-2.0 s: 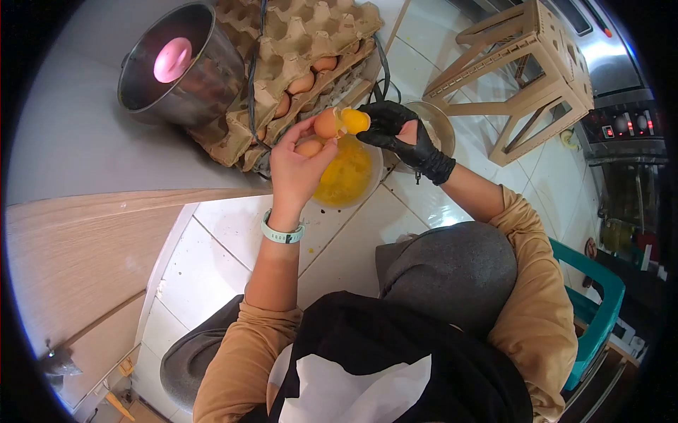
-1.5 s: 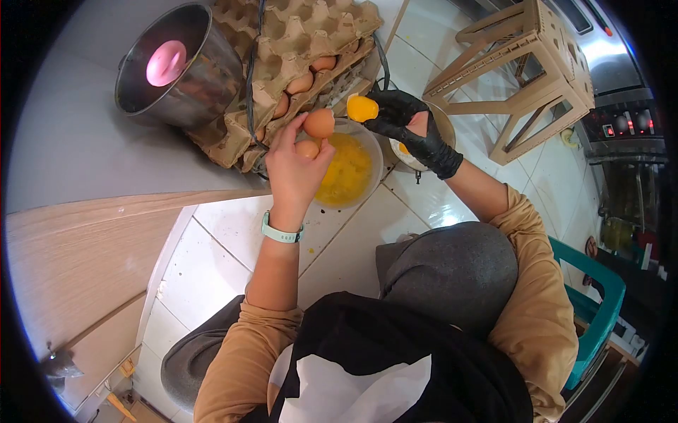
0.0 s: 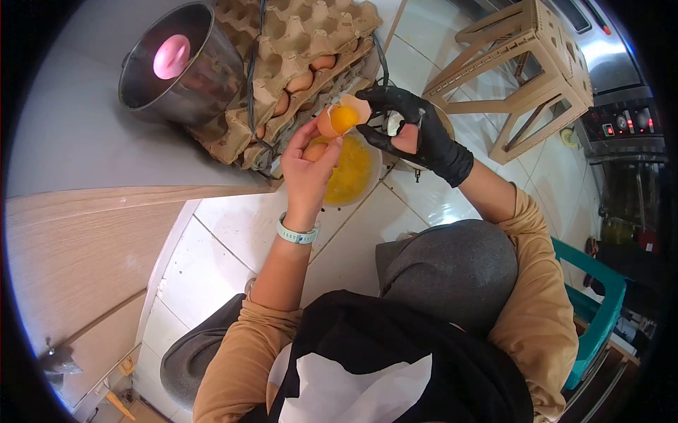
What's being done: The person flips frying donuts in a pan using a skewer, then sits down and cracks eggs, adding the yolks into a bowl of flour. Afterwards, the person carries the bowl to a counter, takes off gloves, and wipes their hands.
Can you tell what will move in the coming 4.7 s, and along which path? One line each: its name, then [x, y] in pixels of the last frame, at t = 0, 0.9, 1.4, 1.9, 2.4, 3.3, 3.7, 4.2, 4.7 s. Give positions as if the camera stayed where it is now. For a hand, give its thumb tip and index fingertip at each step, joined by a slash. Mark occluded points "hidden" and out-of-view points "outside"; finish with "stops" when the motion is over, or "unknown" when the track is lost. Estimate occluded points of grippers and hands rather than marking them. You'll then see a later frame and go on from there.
brown eggshell half: [332, 123] [328, 121] [325, 117] [314, 118] stops
brown eggshell half: [355, 109] [353, 114] [350, 124] [356, 105] [360, 104] [361, 110] [359, 111] [362, 106] [364, 103]
brown egg: [315, 151] [310, 150] [306, 148] [297, 147] stops
left hand: [339, 141]/[325, 120] [333, 142]/[314, 116] [329, 138]/[310, 108] [320, 140]/[301, 114] stops
right hand: [367, 132]/[364, 95] [360, 136]/[361, 104] [357, 142]/[352, 114] [372, 125]/[366, 91] [377, 124]/[369, 90] [376, 128]/[364, 97] [376, 129]/[363, 93] [382, 127]/[368, 89] [383, 122]/[371, 85]

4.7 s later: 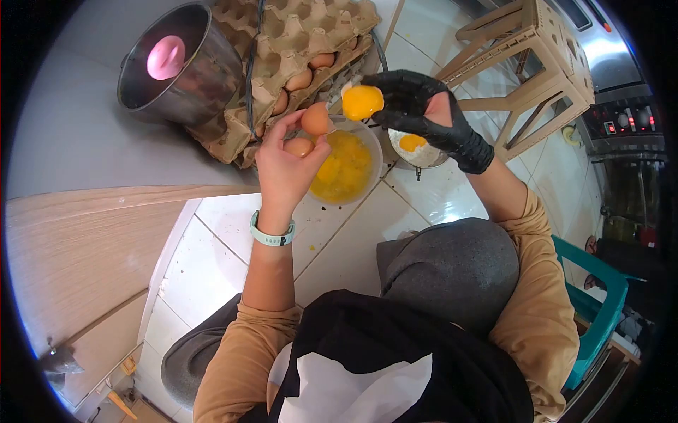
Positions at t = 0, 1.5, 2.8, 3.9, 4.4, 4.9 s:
brown eggshell half: [316, 118] [323, 125] [359, 134] hidden hidden hidden
brown eggshell half: [362, 100] [447, 80] [361, 128] hidden hidden hidden
brown egg: [299, 147] [307, 150] [334, 161] [338, 148] [374, 158] [389, 204]
left hand: [322, 140]/[304, 114] [329, 143]/[311, 120] [359, 154]/[356, 133] [320, 116]/[347, 120] [347, 120]/[372, 123] [346, 120]/[353, 115]
right hand: [382, 120]/[370, 83] [460, 99]/[455, 70] [375, 154]/[362, 97] outside [385, 173]/[368, 147] [393, 218]/[388, 194]

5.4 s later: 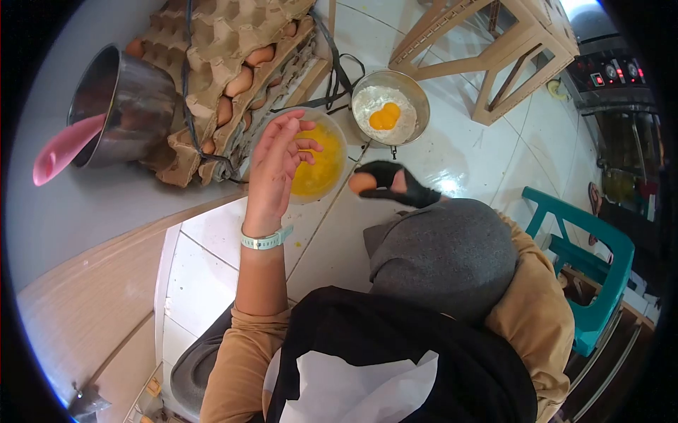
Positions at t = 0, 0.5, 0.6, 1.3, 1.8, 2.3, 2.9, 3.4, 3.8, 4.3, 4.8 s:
brown egg: [362, 183] [294, 124] [280, 120] [280, 127] [283, 123] [285, 127] [283, 120] [282, 121] [279, 126] stops
small eggshell cap: hidden hidden hidden hidden hidden hidden hidden [288, 105] [301, 108] [303, 105] [305, 112]
left hand: [296, 126]/[306, 114] [292, 137]/[284, 109] [275, 132]/[270, 109] [279, 139]/[272, 121] [282, 137]/[273, 119] [286, 137]/[274, 119] [277, 133]/[274, 117] [277, 139]/[274, 117] [278, 144]/[270, 121] [280, 144]/[270, 122] [280, 141]/[265, 118]
right hand: [365, 194]/[359, 171] [313, 116]/[294, 113] [296, 119]/[285, 107] [289, 140]/[294, 115] [285, 139]/[290, 108] [288, 139]/[281, 113] [295, 125]/[285, 103] [302, 114]/[280, 93] [316, 127]/[293, 95] [321, 118]/[300, 88] [323, 130]/[306, 100]

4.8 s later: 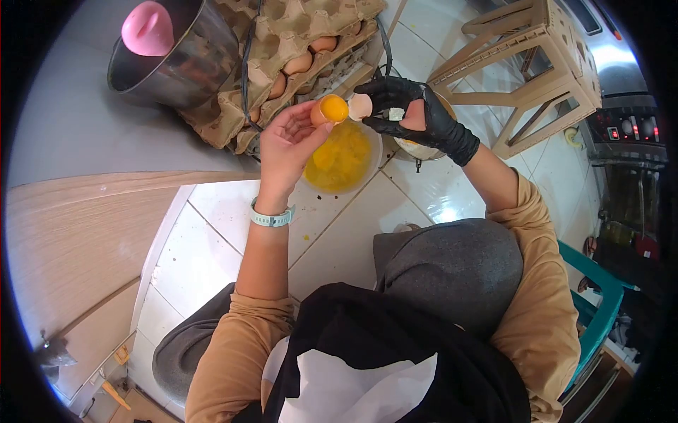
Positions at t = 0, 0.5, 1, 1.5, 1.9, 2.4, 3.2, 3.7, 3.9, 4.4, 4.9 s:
brown egg: [329, 110] [329, 111] [321, 111] [326, 111] [333, 109] [329, 111] [326, 111] [332, 113] [337, 113] [312, 104] [323, 105]
left hand: [330, 127]/[319, 103] [331, 127]/[316, 101] [327, 128]/[311, 100] [316, 128]/[324, 101] [317, 132]/[336, 117] [335, 128]/[318, 104] [335, 127]/[315, 106] [339, 129]/[322, 106] [339, 130]/[328, 105] [323, 121]/[301, 95] [334, 121]/[309, 98]

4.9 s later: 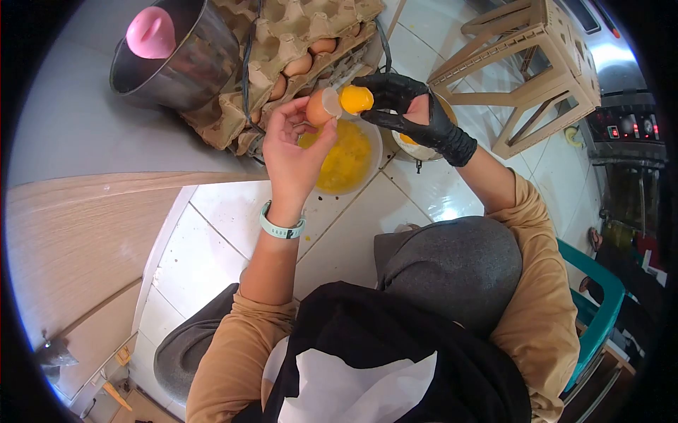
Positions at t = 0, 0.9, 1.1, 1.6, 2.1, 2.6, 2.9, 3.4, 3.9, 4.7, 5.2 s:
metal bowl of flour: [421, 129] [421, 129] [421, 129] [421, 129] [421, 129] [421, 129] [421, 128] [471, 195] hidden hidden hidden
brown egg: [323, 107] [349, 127] [373, 131] [413, 126] hidden hidden hidden hidden hidden hidden hidden
small eggshell cap: [356, 99] [431, 99] [394, 126] [416, 123] hidden hidden hidden hidden hidden hidden hidden
left hand: [334, 122]/[309, 100] [351, 143]/[339, 122] [372, 148]/[363, 126] [401, 148]/[393, 124] [384, 127]/[379, 111] [379, 107]/[379, 100] [383, 111]/[385, 108] [386, 237]/[376, 226] outside outside outside
right hand: [370, 118]/[359, 84] [435, 114]/[432, 99] [409, 139]/[401, 110] [421, 144]/[416, 107] unknown

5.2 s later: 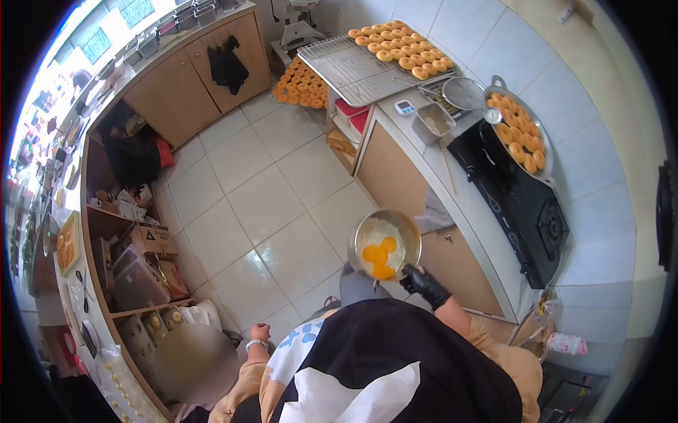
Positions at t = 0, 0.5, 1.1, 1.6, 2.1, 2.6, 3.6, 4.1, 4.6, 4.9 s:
metal bowl of flour: [385, 244] [348, 48] [317, 27] [263, 30] hidden hidden hidden hidden hidden hidden
left hand: [269, 325]/[268, 325] [253, 243]/[251, 245] [207, 171]/[208, 174] [193, 106]/[191, 107] [155, 109]/[155, 112] [125, 124]/[124, 126] [124, 125]/[124, 126] [129, 144]/[130, 144] [127, 141]/[124, 141] [126, 147]/[122, 150]
right hand: [405, 262]/[400, 277] [363, 82]/[356, 92] [348, 55]/[340, 62] [206, 115]/[204, 118] [165, 118]/[163, 122] [128, 121]/[127, 126] [133, 126]/[133, 129] [133, 152]/[134, 153] [124, 148]/[123, 145] [126, 148]/[127, 150]

